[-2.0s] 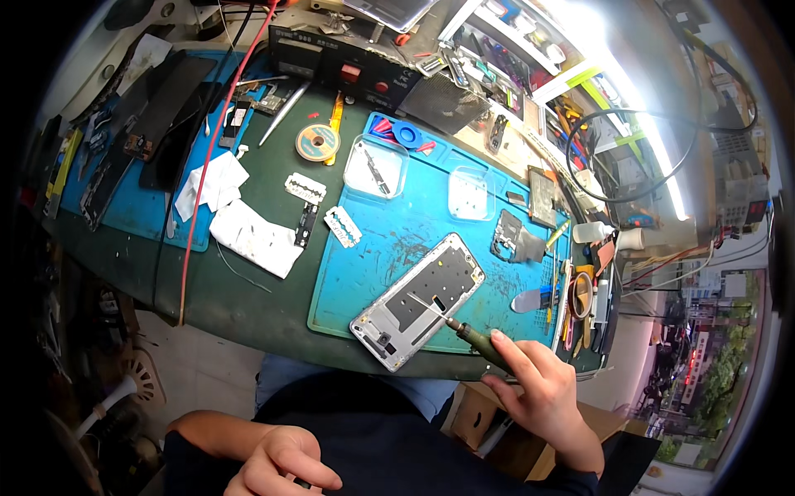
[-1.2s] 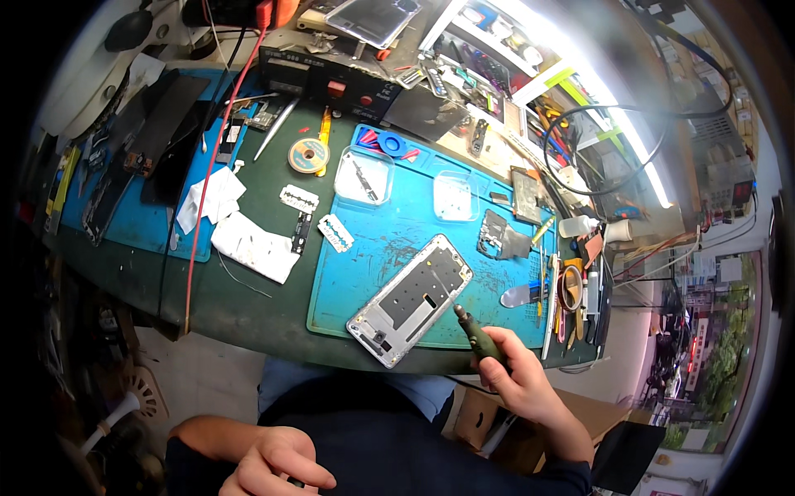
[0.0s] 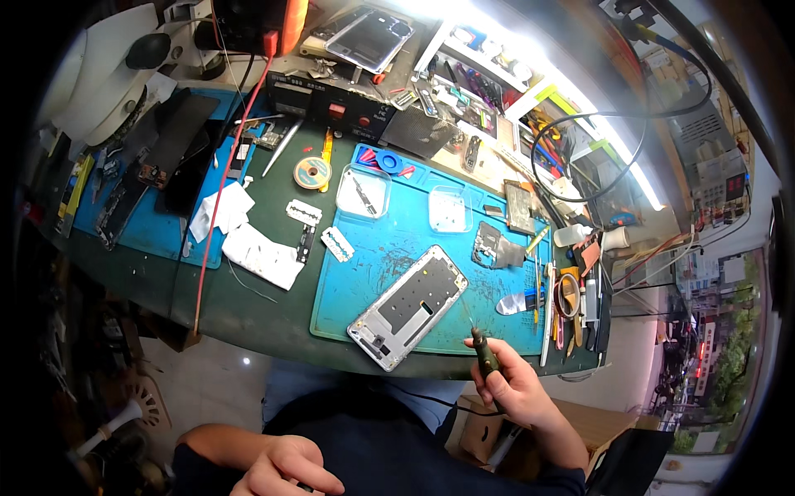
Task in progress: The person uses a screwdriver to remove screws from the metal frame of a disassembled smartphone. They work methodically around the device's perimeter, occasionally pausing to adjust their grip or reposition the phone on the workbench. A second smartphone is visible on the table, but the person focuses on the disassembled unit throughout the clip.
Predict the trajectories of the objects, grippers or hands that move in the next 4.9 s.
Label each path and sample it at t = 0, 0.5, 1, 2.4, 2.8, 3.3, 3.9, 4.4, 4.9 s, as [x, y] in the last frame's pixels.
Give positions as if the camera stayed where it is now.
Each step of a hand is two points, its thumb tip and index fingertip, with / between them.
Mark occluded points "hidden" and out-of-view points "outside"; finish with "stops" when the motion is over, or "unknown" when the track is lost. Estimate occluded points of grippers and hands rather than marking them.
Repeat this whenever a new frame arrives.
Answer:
green corded electric screwdriver: [487, 363] [490, 376] [498, 380] [510, 369] [513, 363] [532, 367] [511, 392] [506, 391] [497, 394]
right hand: [484, 370]/[468, 358] [490, 351]/[464, 326] [492, 346]/[473, 332] [500, 338]/[490, 319] [506, 328]/[498, 314] [540, 333]/[530, 321] [519, 360]/[505, 349] [509, 357]/[497, 343] [502, 355]/[491, 342]

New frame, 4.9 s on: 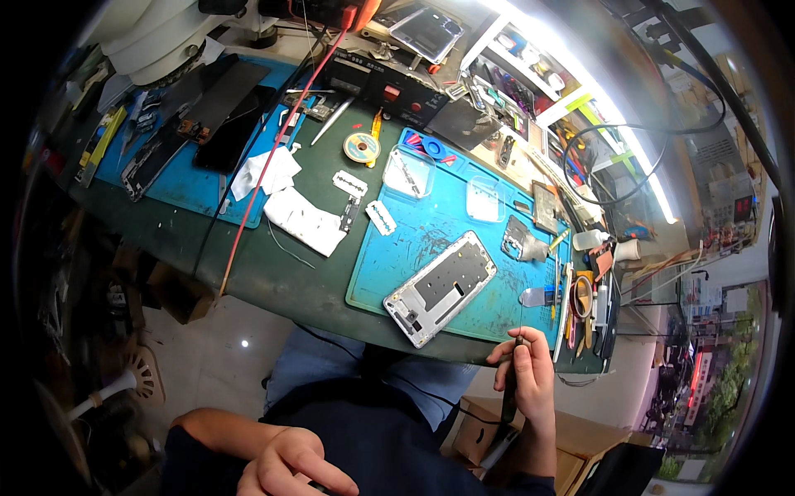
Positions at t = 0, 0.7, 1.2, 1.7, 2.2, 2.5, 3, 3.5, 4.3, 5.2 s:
green corded electric screwdriver: [512, 384] [427, 338] [410, 353] [470, 300] [482, 269] [501, 289] [482, 355] [511, 365] [514, 361] [514, 358]
left hand: outside outside outside outside outside outside outside outside outside [284, 447]/[367, 343]
right hand: [519, 345]/[510, 332] [424, 339]/[408, 318] [402, 361]/[385, 328] [464, 307]/[457, 287] [479, 274]/[471, 248] [501, 272]/[492, 262] [468, 352]/[466, 334] [520, 330]/[509, 315] [526, 324]/[511, 312] [526, 319]/[512, 307]

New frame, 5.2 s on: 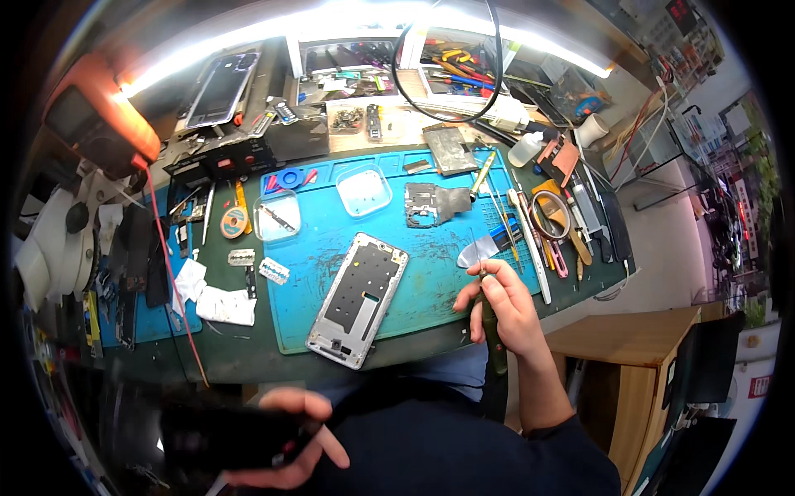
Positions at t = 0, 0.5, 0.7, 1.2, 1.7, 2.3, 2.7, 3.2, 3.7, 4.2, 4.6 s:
green corded electric screwdriver: [491, 325] [498, 322] [498, 319] [497, 316] [496, 318] [497, 320] [496, 340] [399, 401] [384, 405] [375, 414] [381, 421]
black smartphone with lit screen: [224, 436] [217, 319] [216, 321] [217, 317] [214, 317] [215, 323] [203, 310] stops
left hand: [243, 482]/[261, 398] [273, 384]/[236, 312] [280, 380]/[238, 320] [271, 368]/[242, 321] [276, 376]/[236, 318] [189, 355]/[231, 317] [158, 325]/[207, 309] [313, 393]/[309, 358] [338, 401]/[337, 383] [343, 411]/[352, 389] [348, 422]/[363, 399]
right hand: [484, 278]/[465, 271] [498, 266]/[479, 260] [499, 266]/[480, 259] [500, 265]/[481, 259] [500, 267]/[482, 261] [502, 268]/[483, 262] [494, 293]/[475, 286] [368, 388]/[348, 379] [357, 422]/[349, 407] [356, 435]/[367, 420] [364, 443]/[372, 426]

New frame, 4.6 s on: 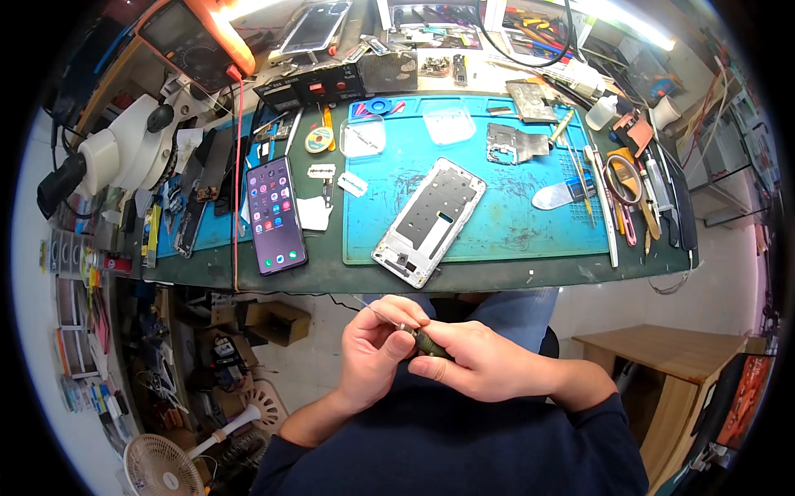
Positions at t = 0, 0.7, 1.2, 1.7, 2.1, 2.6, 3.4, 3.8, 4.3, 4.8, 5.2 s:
green corded electric screwdriver: [434, 347] [471, 410] [463, 347] [432, 345] [482, 329] [478, 331] [581, 247] [540, 204] [531, 207] [513, 237] [501, 268]
left hand: [400, 337]/[421, 321] [435, 417]/[456, 395] [396, 283]/[426, 281] [348, 288]/[379, 283] [318, 307]/[340, 316] [409, 307]/[411, 293] [410, 309]/[385, 274] [448, 312]/[378, 247] [452, 315]/[383, 253] [452, 309]/[383, 250] [454, 313]/[374, 250]
right hand: [410, 367]/[422, 355] [463, 411]/[429, 433] [446, 320]/[425, 344] [422, 347]/[418, 345] [456, 340]/[458, 300] [476, 340]/[455, 300] [576, 283]/[571, 221] [557, 230]/[530, 186] [553, 232]/[521, 190] [549, 260]/[508, 222] [541, 292]/[493, 255]

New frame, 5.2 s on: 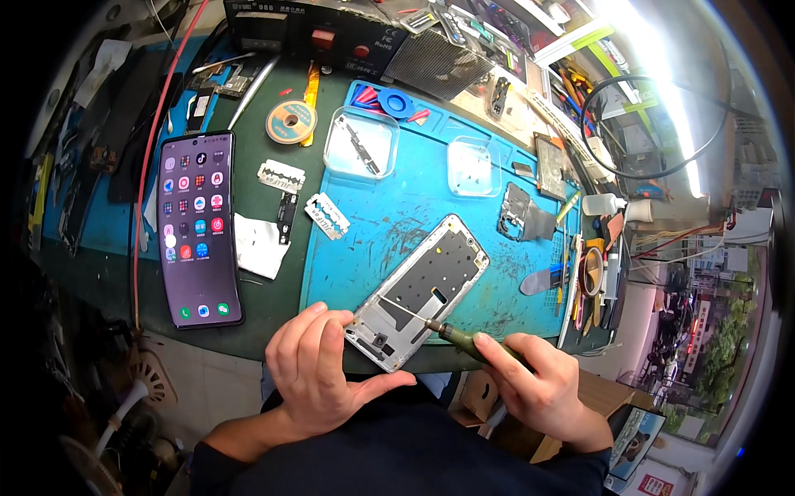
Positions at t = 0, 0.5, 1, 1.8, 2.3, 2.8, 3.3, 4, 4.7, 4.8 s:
green corded electric screwdriver: [472, 346] [465, 352] [460, 355] [455, 357] [456, 357] [449, 361] [446, 363] [438, 369] [454, 355] [453, 354]
left hand: [411, 380]/[338, 312] [412, 378]/[341, 313] [412, 380]/[340, 313] [412, 373]/[338, 307] [411, 374]/[337, 309] [408, 374]/[334, 316] [407, 374]/[332, 316] [397, 374]/[312, 321] [403, 374]/[319, 318] [402, 374]/[319, 317]
right hand: [501, 372]/[475, 339] [494, 382]/[468, 347] [490, 385]/[464, 352] [485, 390]/[459, 354] [483, 397]/[458, 355] [468, 385]/[456, 360] [477, 399]/[450, 361] [477, 407]/[446, 365] [478, 379]/[461, 351] [477, 379]/[459, 352]

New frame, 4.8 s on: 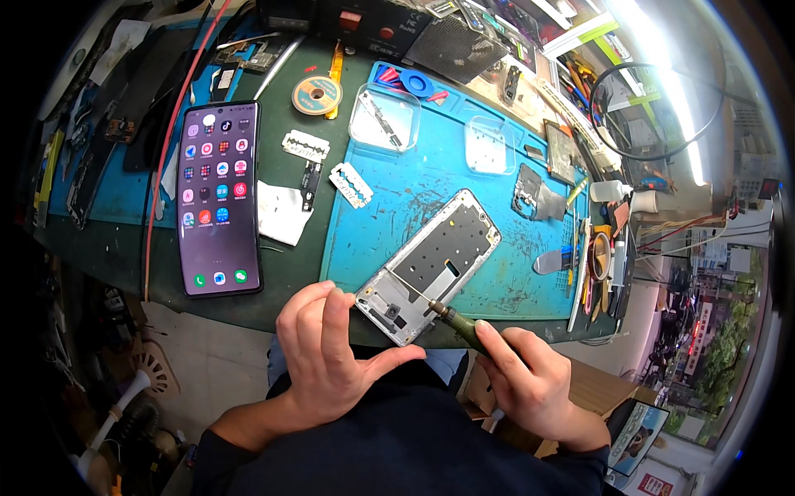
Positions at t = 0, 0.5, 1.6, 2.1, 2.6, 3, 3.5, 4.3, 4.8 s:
green corded electric screwdriver: [468, 331] [467, 331] [460, 336] [473, 337] [426, 386] [420, 390] [504, 357] [531, 329] [527, 326]
left hand: [418, 351]/[340, 284] [418, 351]/[340, 284] [419, 351]/[341, 281] [423, 356]/[348, 276] [344, 326]/[386, 315] [281, 341]/[328, 336] [280, 371]/[305, 353] [381, 390]/[362, 392] [381, 389]/[387, 383]
right hand: [491, 358]/[475, 328] [494, 359]/[475, 325] [479, 364]/[466, 333] [466, 379]/[476, 331] [434, 395]/[413, 352] [431, 409]/[419, 367] [500, 376]/[507, 339] [514, 349]/[539, 311] [512, 346]/[533, 309]

